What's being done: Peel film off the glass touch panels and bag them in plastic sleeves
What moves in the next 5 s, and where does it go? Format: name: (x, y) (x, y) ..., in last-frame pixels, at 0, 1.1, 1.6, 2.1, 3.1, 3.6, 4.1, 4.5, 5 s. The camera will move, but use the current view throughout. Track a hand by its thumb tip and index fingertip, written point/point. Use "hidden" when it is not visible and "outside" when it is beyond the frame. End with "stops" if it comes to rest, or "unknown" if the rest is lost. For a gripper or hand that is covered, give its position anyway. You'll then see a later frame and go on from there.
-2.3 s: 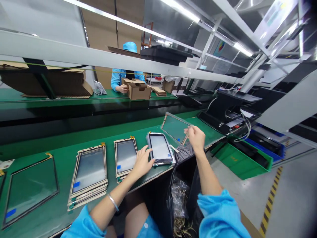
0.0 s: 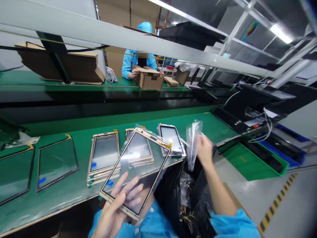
glass touch panel with blue sticker: (137, 173) (141, 188) (141, 190) (138, 199) (112, 208) (104, 169) (100, 151) stops
clear plastic film: (193, 142) (147, 184) (152, 184) (148, 193) (154, 207) (213, 179) (187, 178) hidden hidden
left hand: (123, 189)/(125, 175) (119, 214)/(136, 196) unknown
right hand: (188, 139)/(186, 145) (167, 153)/(165, 158) (173, 145)/(148, 158) (155, 163)/(150, 178) (170, 189)/(168, 196) (210, 189)/(211, 186) (191, 164)/(192, 165) (174, 153)/(172, 150) (165, 150)/(163, 152)

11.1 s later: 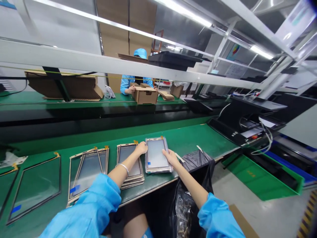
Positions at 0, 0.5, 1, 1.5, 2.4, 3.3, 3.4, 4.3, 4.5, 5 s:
glass touch panel with blue sticker: (157, 153) (158, 155) (158, 156) (158, 155) (142, 191) (112, 171) (112, 173) (106, 179) (110, 177) (120, 204)
clear plastic film: hidden hidden hidden hidden (139, 192) (107, 173) (106, 176) (100, 182) (103, 180) (147, 156)
left hand: (149, 143)/(148, 142) (148, 139)/(146, 139) (149, 138)/(147, 138) (149, 137)/(148, 137) (129, 195)/(139, 181) (97, 178)/(109, 167) (98, 178)/(111, 167) (89, 177)/(103, 168) (107, 190)/(108, 171) (98, 211)/(110, 200)
right hand: (162, 150)/(163, 153) (156, 143)/(154, 142) (146, 138)/(148, 138) (148, 132)/(150, 135) (140, 153)/(139, 156) (98, 220)/(97, 210) (103, 212)/(97, 210) (99, 213)/(92, 211) (108, 184)/(106, 189) (170, 147)/(171, 149)

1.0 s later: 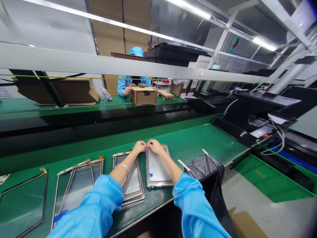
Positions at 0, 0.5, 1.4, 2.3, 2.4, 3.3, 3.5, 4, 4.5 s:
glass touch panel with blue sticker: (159, 165) (159, 164) (140, 228) (101, 198) (100, 202) (94, 210) (99, 207) outside outside
clear plastic film: hidden hidden outside (91, 208) (89, 212) (81, 222) (84, 222) (144, 178) outside
left hand: (148, 144)/(147, 144) (148, 143)/(147, 143) (121, 237)/(136, 208) (80, 210)/(99, 190) (82, 210)/(102, 190) (71, 209)/(91, 192) (91, 235)/(97, 196) outside outside
right hand: (146, 144)/(147, 145) (147, 138)/(149, 141) (135, 174)/(134, 176) outside outside outside (92, 224)/(89, 230) (173, 163)/(175, 164) (135, 193)/(140, 198)

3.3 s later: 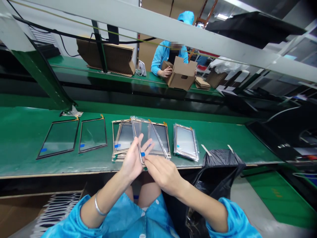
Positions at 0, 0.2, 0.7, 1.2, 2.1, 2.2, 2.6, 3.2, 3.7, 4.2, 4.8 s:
glass touch panel with blue sticker: (149, 144) (152, 143) (156, 166) (157, 167) (90, 147) (119, 119) (157, 136) stops
clear plastic film: (149, 144) (152, 144) (191, 135) (174, 160) (196, 174) (258, 187) (209, 194) (211, 192) hidden hidden hidden
left hand: (136, 138)/(142, 135) (154, 152)/(147, 138) (144, 164)/(149, 161) (148, 170)/(149, 166) (113, 138)/(112, 147) (122, 127)/(123, 130) (156, 129)/(154, 126) (159, 132)/(161, 124) (174, 136)/(172, 133) (174, 138)/(172, 135) (175, 140)/(174, 138)
right hand: (150, 166)/(143, 163) (155, 148)/(151, 151) (216, 134)/(215, 136) (188, 139)/(185, 147) (231, 180)/(230, 191) (295, 214)/(276, 218) (201, 190)/(199, 197) (210, 160)/(205, 163) (178, 134)/(178, 137) (174, 139)/(177, 140) (172, 137)/(175, 136)

